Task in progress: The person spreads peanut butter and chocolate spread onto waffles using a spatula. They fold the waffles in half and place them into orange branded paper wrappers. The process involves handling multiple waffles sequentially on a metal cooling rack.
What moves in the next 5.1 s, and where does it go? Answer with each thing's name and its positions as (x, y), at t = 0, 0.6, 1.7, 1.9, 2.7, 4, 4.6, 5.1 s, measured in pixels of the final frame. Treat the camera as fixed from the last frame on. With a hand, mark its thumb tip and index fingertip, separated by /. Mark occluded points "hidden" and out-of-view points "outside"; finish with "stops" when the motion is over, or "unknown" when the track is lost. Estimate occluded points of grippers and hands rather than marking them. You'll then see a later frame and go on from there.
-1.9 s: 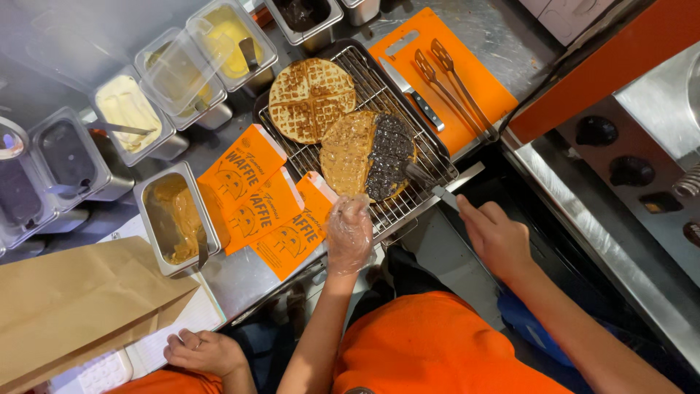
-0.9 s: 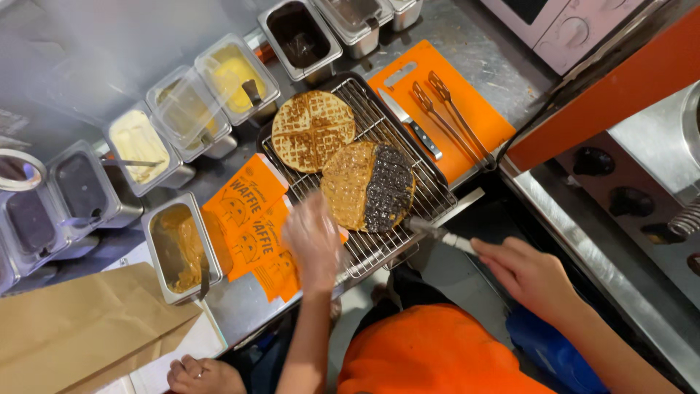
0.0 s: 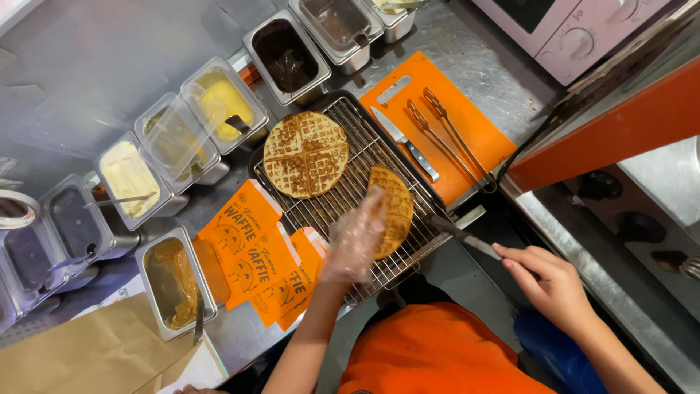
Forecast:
waffle with peanut butter and chocolate filling: (389, 211) (391, 190) (387, 209) (387, 209) (380, 212) (287, 167) (281, 151) (281, 151)
round golden waffle: (305, 154) (305, 154) (305, 154) (323, 157) (404, 28) (450, 104) (377, 187) (361, 180)
chocolate-coated metal spatula: (468, 239) (335, 61) (307, 68) stops
slotted metal tongs: (451, 139) hidden (402, 120) (392, 118) (451, 50) (480, 130) (470, 149) (421, 108)
left hand: (382, 218)/(381, 195) (423, 208)/(403, 163) (318, 126)/(286, 106) (312, 134)/(296, 121) (333, 175)/(329, 163) (269, 183)/(261, 165) (389, 177)/(366, 139) (418, 180)/(413, 154)
right hand: (505, 264)/(496, 246) (358, 69)/(359, 66) (423, 129)/(418, 114) (411, 131)/(406, 115) (444, 72)/(452, 69) (481, 162)/(485, 151) (472, 175)/(479, 167) (390, 102)/(392, 61)

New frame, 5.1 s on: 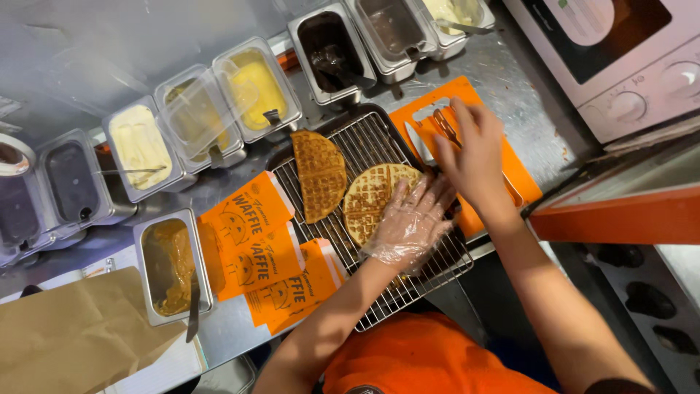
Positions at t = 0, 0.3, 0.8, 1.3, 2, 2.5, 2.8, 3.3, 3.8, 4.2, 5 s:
chocolate-coated metal spatula: (352, 78) (339, 61) (344, 64) (362, 67) (365, 58) stops
peanut butter metal spatula: (194, 311) (194, 311) (194, 311) (194, 311) (194, 311) (179, 271) (167, 249) (166, 266) (175, 285) (181, 271) (449, 196)
slotted metal tongs: (459, 144) (473, 142) stops
left hand: (448, 223)/(446, 194) (387, 155)/(389, 138) (338, 107)/(333, 99) (333, 109)/(324, 101) (288, 269)/(310, 260) (158, 303)/(169, 301) (141, 310)/(155, 308) (136, 319)/(145, 313) (144, 323)/(152, 314) (123, 335)/(143, 318) (356, 232)/(353, 214)
right hand: (438, 141)/(453, 103) (361, 76)/(355, 70) (356, 53)/(359, 52) (381, 52)/(376, 47) (238, 264)/(203, 253) (172, 259)/(177, 255) (166, 245)/(164, 241) (162, 260)/(162, 256) (179, 283)/(174, 279) (192, 264)/(195, 264) (484, 223)/(473, 212)

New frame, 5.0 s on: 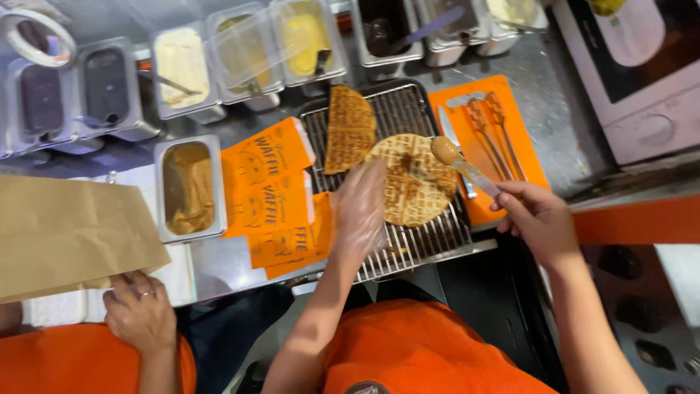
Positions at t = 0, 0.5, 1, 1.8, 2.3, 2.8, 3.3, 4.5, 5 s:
round golden waffle: (410, 180) (410, 180) (410, 180) (410, 180) (410, 180) (410, 180) (410, 180) (410, 180) (403, 208)
peanut butter metal spatula: (468, 171) (468, 216) (461, 185) (433, 216) (444, 252) (446, 219) (426, 243) (488, 196) (469, 198)
left hand: (375, 184)/(375, 166) (418, 179)/(424, 154) (408, 178)/(420, 149) (395, 178)/(413, 147) (396, 180)/(413, 151) (392, 184)/(411, 151) (392, 183)/(410, 151) (409, 176)/(422, 149) (423, 174)/(428, 165)
right hand: (498, 198)/(490, 188) (507, 242)/(497, 223) (486, 222)/(476, 199) (470, 247)/(458, 227) (479, 284)/(460, 258) (466, 259)/(454, 230) (461, 268)/(449, 255) (512, 233)/(503, 215) (497, 230)/(483, 216)

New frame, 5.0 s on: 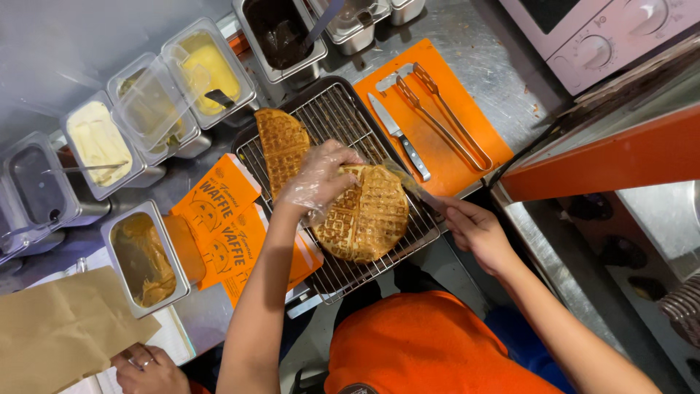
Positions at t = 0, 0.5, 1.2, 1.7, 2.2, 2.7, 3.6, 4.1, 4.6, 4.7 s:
peanut butter metal spatula: (416, 188) (411, 194) (416, 242) (416, 235) (421, 250) (423, 219) (400, 218) (422, 254) (408, 212) (418, 216)
left hand: (359, 181)/(362, 169) (356, 176)/(364, 163) (347, 178)/(367, 154) (344, 180)/(366, 153) (345, 182)/(365, 155) (346, 183)/(366, 156) (349, 180)/(365, 152) (350, 182)/(365, 152) (350, 185)/(365, 156) (347, 185)/(363, 158)
right hand: (452, 212)/(438, 200) (451, 223)/(437, 204) (465, 263)/(435, 243) (469, 264)/(440, 240) (462, 290)/(438, 260) (472, 259)/(445, 237) (442, 261)/(417, 241) (461, 282)/(431, 260) (451, 252)/(425, 230) (453, 252)/(427, 231)

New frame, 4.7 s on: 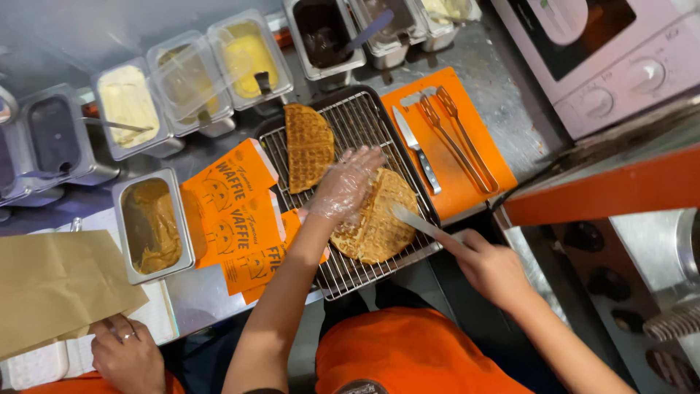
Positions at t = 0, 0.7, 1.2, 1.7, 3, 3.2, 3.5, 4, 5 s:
round golden waffle: (372, 214) (372, 214) (372, 214) (372, 214) (398, 186) (390, 171) (379, 154) (368, 177) (320, 173)
chocolate-coated metal spatula: (367, 32) (367, 32) (367, 32) (367, 32) (367, 32) (367, 32) (367, 32) (367, 32) (320, 6)
peanut butter metal spatula: (421, 224) (450, 248) (185, 219) (165, 259) stops
slotted metal tongs: (458, 141) (458, 141) (458, 141) (458, 141) (454, 176) (460, 178) (434, 169) (464, 158) (462, 148)
left hand: (363, 181)/(382, 158) (367, 180)/(381, 158) (319, 248)/(324, 235) (279, 251)/(274, 227) (393, 171)/(400, 157) (318, 121)/(362, 143) (337, 153)/(366, 149) (324, 169)/(350, 163) (280, 186)/(304, 175)
right hand: (459, 253)/(439, 229) (485, 294)/(467, 269) (191, 246)/(178, 238) (169, 241)/(150, 216) (483, 187)/(484, 166) (493, 193)/(494, 181) (456, 203)/(447, 204) (467, 180)/(477, 174) outside

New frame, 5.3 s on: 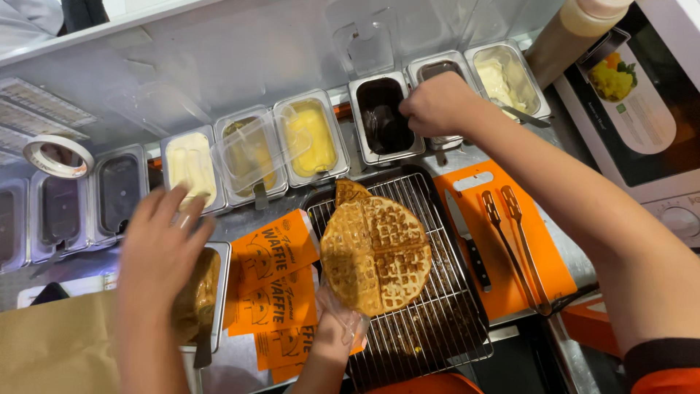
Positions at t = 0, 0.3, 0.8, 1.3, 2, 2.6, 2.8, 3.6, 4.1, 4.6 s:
round golden waffle: (375, 255) (390, 238) (392, 216) (390, 220) (428, 334) (414, 341) (413, 348) (419, 351) (413, 332) (411, 332)
chocolate-coated metal spatula: (398, 118) (417, 137) (432, 118) (446, 150) (469, 323) (458, 324) (463, 318) (454, 306) (449, 327) (447, 326)
left hand: (333, 248)/(359, 234) (343, 224)/(372, 217) (346, 209)/(380, 198) (343, 211)/(375, 199) (380, 308)/(375, 284) outside/(435, 388) outside outside outside/(428, 376) outside/(425, 379)
right hand: (415, 118)/(416, 116) (439, 121)/(435, 121) (468, 106)/(460, 110) (500, 149)/(487, 149) (525, 370)/(524, 355) (500, 377)/(496, 366) (503, 383)/(500, 372) (496, 368)/(489, 355) (493, 377)/(485, 363) (494, 378)/(485, 364)

